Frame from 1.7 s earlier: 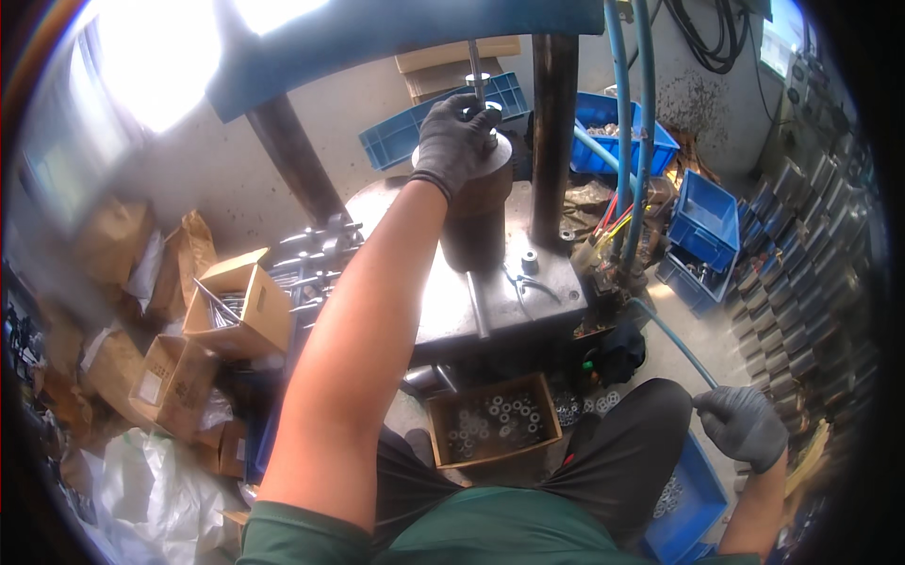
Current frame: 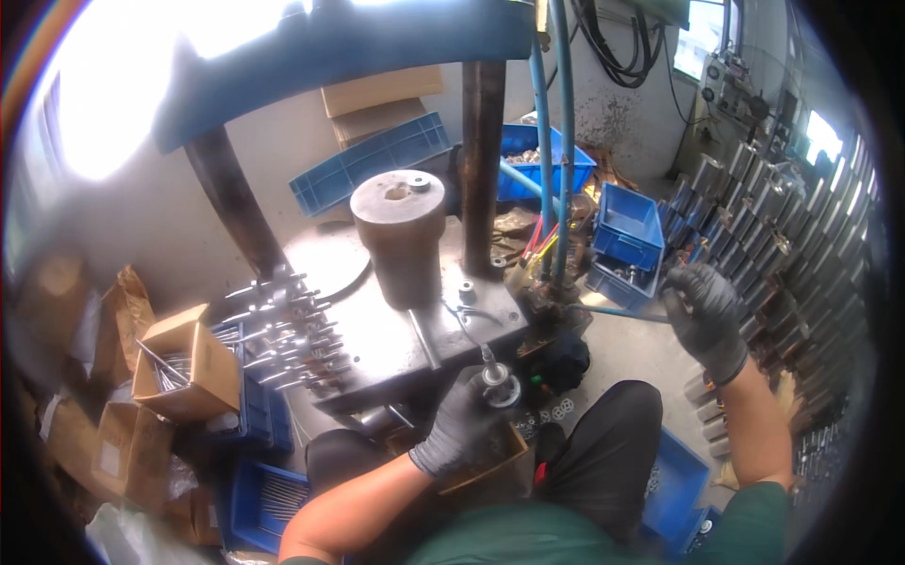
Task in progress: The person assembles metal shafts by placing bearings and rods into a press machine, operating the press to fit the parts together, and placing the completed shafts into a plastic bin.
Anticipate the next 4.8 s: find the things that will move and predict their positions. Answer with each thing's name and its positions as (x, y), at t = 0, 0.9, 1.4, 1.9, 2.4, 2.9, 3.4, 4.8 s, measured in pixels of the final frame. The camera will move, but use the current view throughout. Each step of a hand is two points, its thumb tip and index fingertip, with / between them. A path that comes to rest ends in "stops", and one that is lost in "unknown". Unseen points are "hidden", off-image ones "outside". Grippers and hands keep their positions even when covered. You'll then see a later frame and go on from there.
metal shaft with rotor and bearing: (496, 379) (636, 404) (665, 520) (697, 530) hidden hidden hidden hidden
metal shaft with rotor and bearing: hidden hidden hidden hidden hidden hidden (319, 389) (405, 330)
left hand: (509, 399)/(500, 370) (464, 424)/(465, 391) (455, 431)/(458, 400) (447, 444)/(463, 420) (434, 431)/(442, 405) (370, 373)/(360, 360) (287, 355)/(290, 359) (409, 340)/(396, 326)
right hand: (669, 293)/(670, 278) (619, 413)/(613, 393) (672, 513)/(664, 511) (702, 515)/(693, 522) (668, 403)/(670, 395) (542, 371)/(534, 360) (521, 390)/(511, 381) (473, 287)/(481, 281)

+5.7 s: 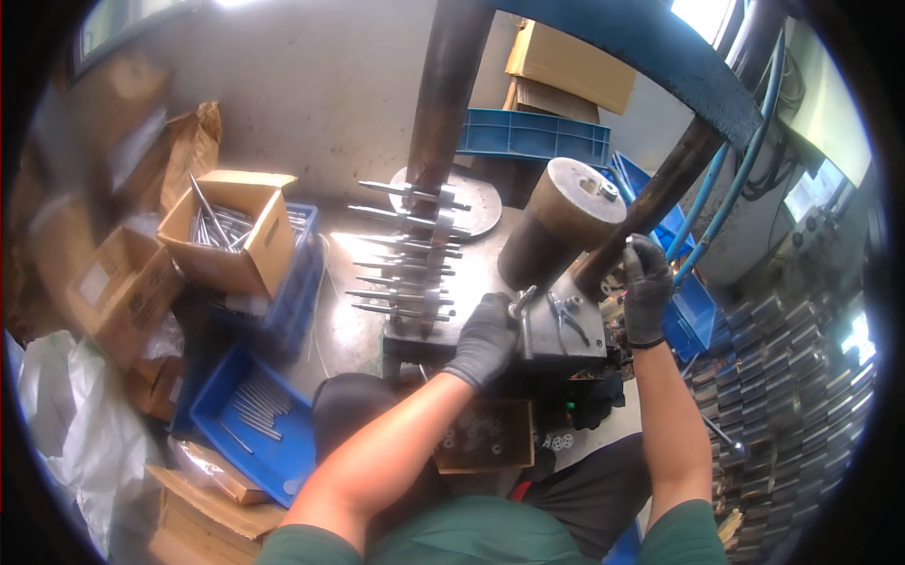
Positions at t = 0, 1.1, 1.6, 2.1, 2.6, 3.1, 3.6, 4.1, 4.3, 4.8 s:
blue press lever with ball knob: (711, 422) (711, 422) (711, 422) (711, 422) (711, 422) (711, 422) (673, 412) (670, 414) (676, 409) (699, 394)
metal shaft with rotor and bearing: (518, 305) (493, 311) (541, 252) (590, 141) (587, 143) (598, 152) stops
left hand: (514, 317)/(508, 303) (494, 337)/(489, 321) (554, 284)/(558, 261) (601, 168)/(598, 136) (586, 170)/(596, 135) (609, 174)/(603, 142) (612, 168)/(603, 135) (614, 167)/(602, 138) (606, 174)/(603, 141) (603, 167)/(594, 146)
right hand: (625, 251)/(628, 242) (599, 293)/(604, 275) (563, 392)/(559, 382) (560, 389)/(556, 382) (548, 411)/(543, 400) (650, 446)/(652, 423) (666, 473)/(669, 467) (665, 477)/(670, 477) (674, 468)/(675, 461) (723, 406)/(731, 389)

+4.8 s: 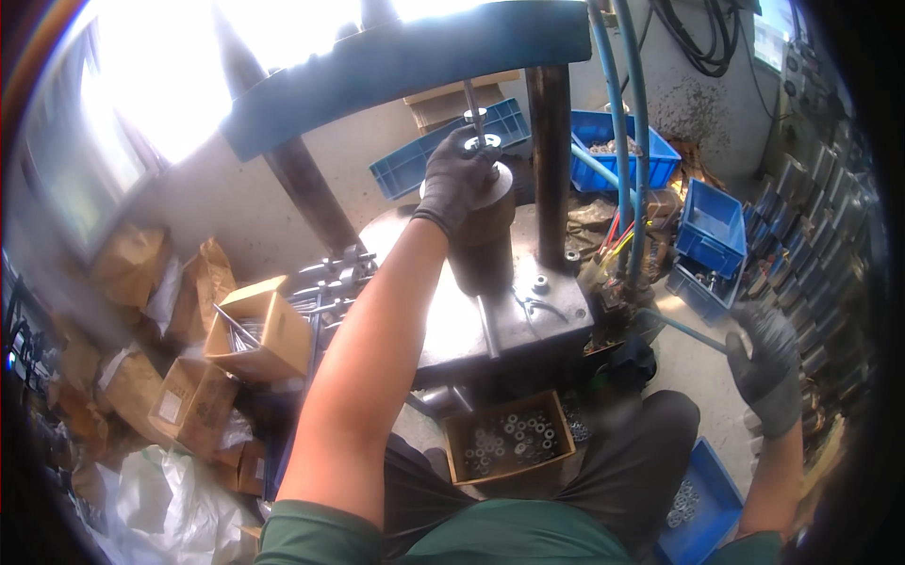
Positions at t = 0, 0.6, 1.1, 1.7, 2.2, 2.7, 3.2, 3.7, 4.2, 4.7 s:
blue press lever with ball knob: (696, 335) (691, 341) (689, 354) (689, 357) (688, 355) (700, 304) (701, 280) (713, 350) stops
metal shaft with rotor and bearing: (479, 137) (480, 135) (483, 137) (483, 135) (484, 137) (488, 137) (499, 135) (550, 384) (608, 423) (715, 466)
left hand: (493, 148)/(482, 132) (495, 154)/(483, 133) (508, 153)/(493, 140) (499, 147)/(487, 134) (502, 156)/(489, 136) (510, 149)/(497, 133) (515, 168)/(492, 128) (556, 401)/(552, 368) (539, 414)/(551, 393) (500, 398)/(503, 365)
right hand: (738, 337)/(738, 312) (729, 384)/(725, 365) (716, 413)/(713, 398) (714, 422)/(709, 413) (717, 420)/(709, 408) (751, 240)/(751, 223) (731, 197)/(726, 187) (680, 413)/(682, 389) (594, 415)/(577, 401) (723, 454)/(717, 456)

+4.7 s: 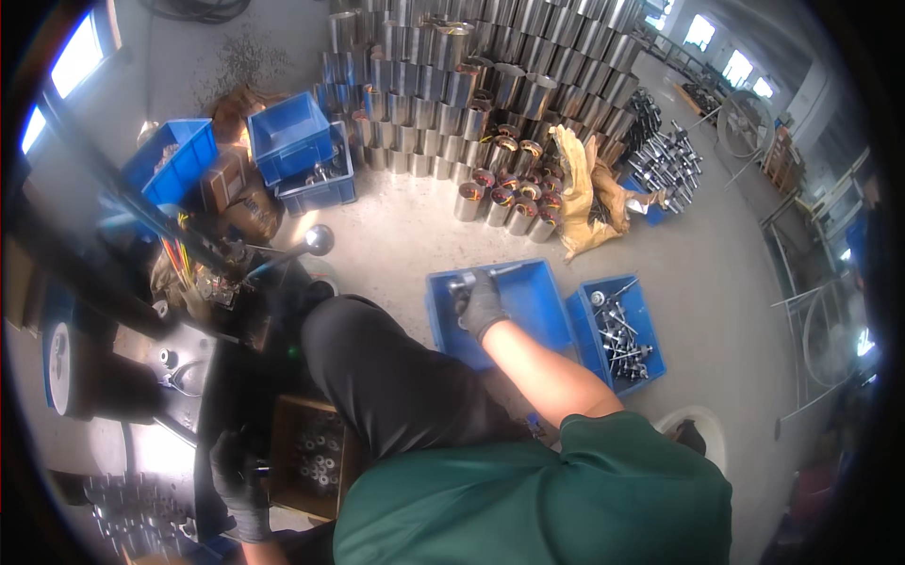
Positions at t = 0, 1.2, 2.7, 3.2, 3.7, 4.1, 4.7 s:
metal shaft with rotor and bearing: hidden hidden (180, 504) (173, 425) (167, 417) (168, 409) (176, 413)
left hand: (252, 454)/(225, 432) (248, 469)/(233, 450) (173, 482)/(154, 477) (170, 418)/(166, 417) (176, 425)/(160, 415) (176, 420)/(165, 412) (182, 418)/(180, 416)
right hand: (469, 267)/(466, 274) (466, 266)/(463, 261) (262, 352)/(253, 350) (195, 326)/(190, 315) (165, 301)/(162, 298) (77, 296)/(71, 287) (81, 306)/(78, 289)

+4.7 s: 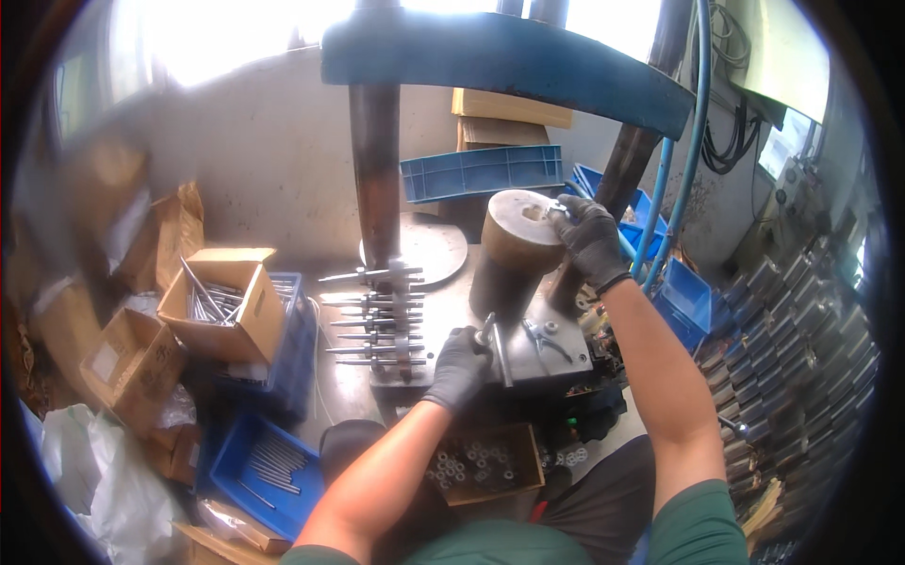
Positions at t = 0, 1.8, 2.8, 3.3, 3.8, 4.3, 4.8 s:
blue press lever with ball knob: (724, 420) (724, 420) (667, 402) stops
metal shaft with rotor and bearing: (482, 335) (531, 174) (533, 173) (537, 172) (539, 172) (544, 175) (549, 176)
left hand: (485, 345)/(479, 339) (537, 198)/(541, 168) (540, 188)/(535, 155) (548, 185)/(540, 156) (552, 189)/(539, 162) (560, 190)/(542, 174) (567, 187)/(550, 175)
right hand: (557, 214)/(560, 202) (542, 423)/(540, 426) (680, 459)/(679, 453) (683, 464)/(680, 457) (685, 466)/(680, 456) (687, 465)/(680, 457) (691, 459)/(685, 449)

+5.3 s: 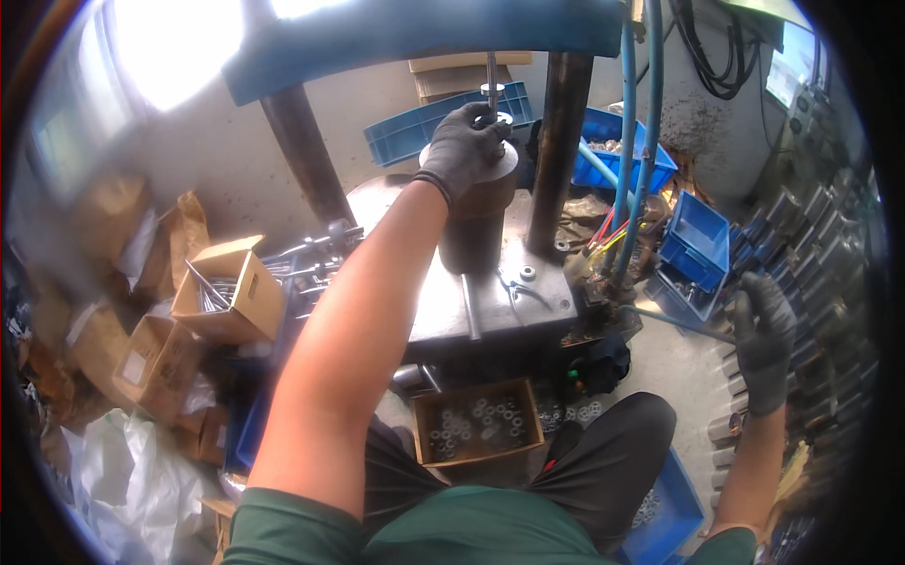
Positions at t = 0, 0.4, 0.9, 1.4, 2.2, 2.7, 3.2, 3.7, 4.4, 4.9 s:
blue press lever with ball knob: (686, 326) (686, 277) (694, 289) (691, 353) stops
metal shaft with rotor and bearing: (493, 114) (495, 114) (510, 190) (521, 379) (703, 466) outside hidden hidden hidden hidden
metal shaft with rotor and bearing: hidden hidden hidden hidden hidden hidden hidden hidden (363, 329) (414, 325)
left hand: (511, 121)/(496, 112) (513, 121)/(499, 110) (528, 218)/(515, 185) (528, 420)/(529, 370) (482, 388)/(490, 370) (486, 401)/(499, 383) (465, 399)/(482, 378) (448, 369)/(449, 355) (340, 305)/(343, 311) (421, 325)/(416, 318)
right hand: (744, 297)/(744, 280) (719, 177)/(720, 174) (722, 221)/(726, 216) (560, 425)/(588, 389) (716, 455)/(711, 448) outside (644, 549)/(646, 547) (670, 426)/(674, 417) (562, 321)/(559, 313) (568, 310)/(565, 303)

